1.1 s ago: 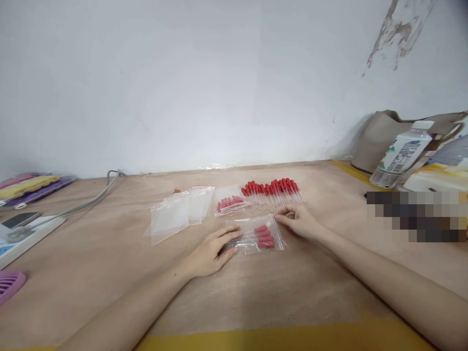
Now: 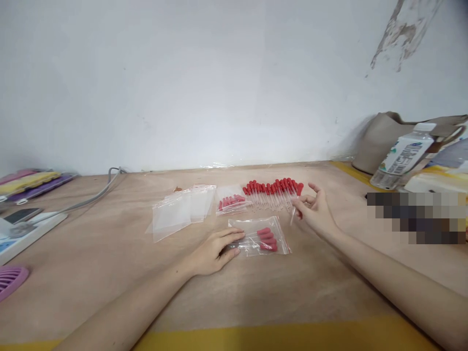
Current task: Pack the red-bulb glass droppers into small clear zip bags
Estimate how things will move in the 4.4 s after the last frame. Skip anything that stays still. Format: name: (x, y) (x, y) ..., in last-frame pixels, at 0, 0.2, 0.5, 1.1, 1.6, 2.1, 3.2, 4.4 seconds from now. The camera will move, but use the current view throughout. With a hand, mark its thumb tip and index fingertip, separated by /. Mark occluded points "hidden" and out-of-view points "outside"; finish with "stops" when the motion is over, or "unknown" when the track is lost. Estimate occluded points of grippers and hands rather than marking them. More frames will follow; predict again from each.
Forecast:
red-bulb glass dropper: (296, 204) (295, 209) (289, 214) (275, 227) (260, 229) (256, 228) hidden hidden
right hand: (291, 198)/(305, 185) (289, 206)/(302, 193) (287, 210)/(293, 203) (282, 228)/(279, 225) (269, 223)/(274, 226) (268, 224)/(271, 224) (277, 228)/(269, 226) unknown

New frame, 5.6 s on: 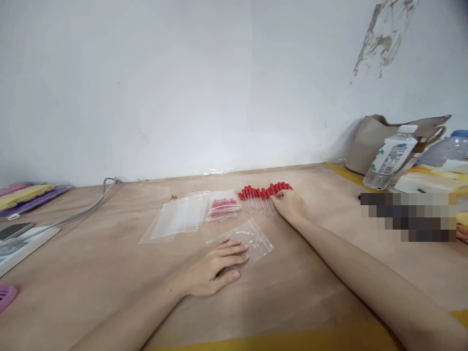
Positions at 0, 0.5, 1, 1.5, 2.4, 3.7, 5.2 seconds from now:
clear zip bag: (241, 245) (250, 252) (254, 249) (254, 249) stops
red-bulb glass dropper: hidden (275, 193) (295, 219) (280, 232) (262, 250) (260, 255) (260, 255)
left hand: (239, 274)/(253, 258) (231, 269)/(251, 266) (236, 266)/(253, 253) (238, 270)/(250, 245) (239, 270)/(252, 247) (238, 261)/(249, 251) (234, 260)/(247, 248)
right hand: (274, 196)/(276, 198) (275, 192)/(277, 198) (285, 222)/(297, 199) (285, 223)/(286, 220) (273, 252)/(278, 250) (291, 209)/(291, 210) (286, 218)/(296, 203)

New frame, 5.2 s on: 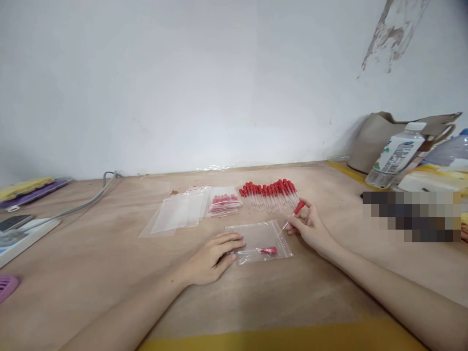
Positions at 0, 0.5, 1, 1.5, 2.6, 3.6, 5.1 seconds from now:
red-bulb glass dropper: (293, 215) (280, 240) (263, 244) (263, 249) stops
red-bulb glass dropper: hidden hidden hidden hidden (294, 211) (280, 241) (261, 245)
right hand: (288, 215)/(298, 200) (290, 237)/(288, 235) (275, 239)/(275, 242) (286, 204)/(288, 206) (289, 210)/(301, 190) (291, 240)/(283, 240) (283, 185)/(285, 188)

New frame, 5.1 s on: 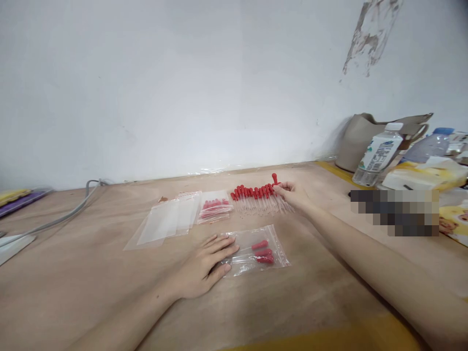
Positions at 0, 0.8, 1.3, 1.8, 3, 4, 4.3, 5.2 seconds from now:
red-bulb glass dropper: (278, 190) (283, 225) (272, 239) (271, 241) (249, 243) (249, 243) (249, 243) hidden
red-bulb glass dropper: hidden hidden hidden hidden hidden (285, 189) (287, 210) (270, 233)
right hand: (274, 187)/(276, 190) (284, 217)/(291, 211) (283, 237)/(283, 233) (281, 243)/(282, 240) (277, 212)/(275, 212) (281, 178)/(281, 186) (287, 197)/(294, 191) (280, 232)/(283, 229)

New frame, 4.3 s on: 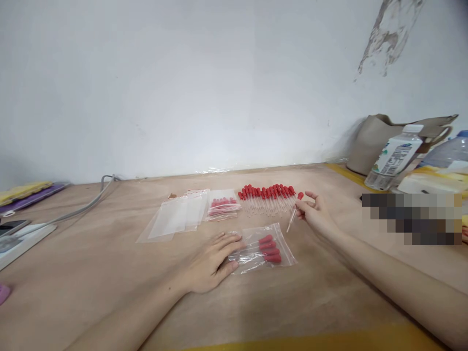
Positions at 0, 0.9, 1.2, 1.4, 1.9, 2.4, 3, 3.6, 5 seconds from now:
clear zip bag: (262, 249) (260, 248) (258, 248) (258, 248) (259, 246) (260, 248) (258, 241) (248, 222) (217, 204)
clear zip bag: hidden hidden hidden hidden (169, 218) (169, 218) (169, 218) (164, 220) (157, 210)
red-bulb glass dropper: (295, 211) (279, 233) (271, 237) (269, 237) (262, 237) (256, 239) hidden hidden hidden
left hand: (237, 263)/(247, 246) (236, 264)/(247, 243) (237, 263)/(247, 243) (236, 264)/(247, 243) (237, 262)/(246, 242) (236, 262)/(246, 243) (229, 247)/(234, 231) (196, 220)/(199, 213) (167, 211)/(167, 205)
right hand: (295, 198)/(303, 192) (288, 233)/(291, 229) (282, 238)/(282, 233) (279, 236)/(277, 233) (273, 232)/(275, 231) (279, 227)/(273, 227) (284, 235)/(276, 236) (274, 219)/(261, 215) (297, 193)/(300, 194)

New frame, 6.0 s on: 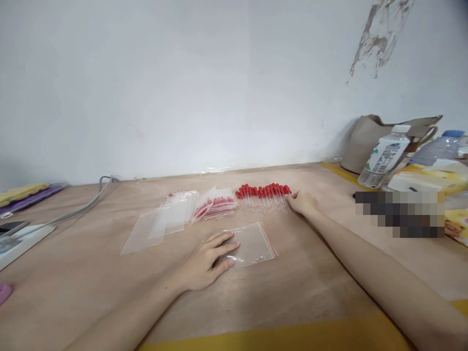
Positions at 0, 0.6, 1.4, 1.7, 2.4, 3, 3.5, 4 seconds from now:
red-bulb glass dropper: hidden (285, 206) (267, 240) (261, 243) (252, 254) stops
red-bulb glass dropper: hidden hidden hidden hidden (293, 199) (298, 196) (292, 216) (271, 230)
right hand: (286, 195)/(289, 201) (280, 204)/(290, 190) (278, 238)/(279, 232) (273, 246)/(275, 238) (278, 222)/(276, 226) (299, 195)/(302, 190) (289, 212)/(305, 196) (279, 222)/(281, 220)

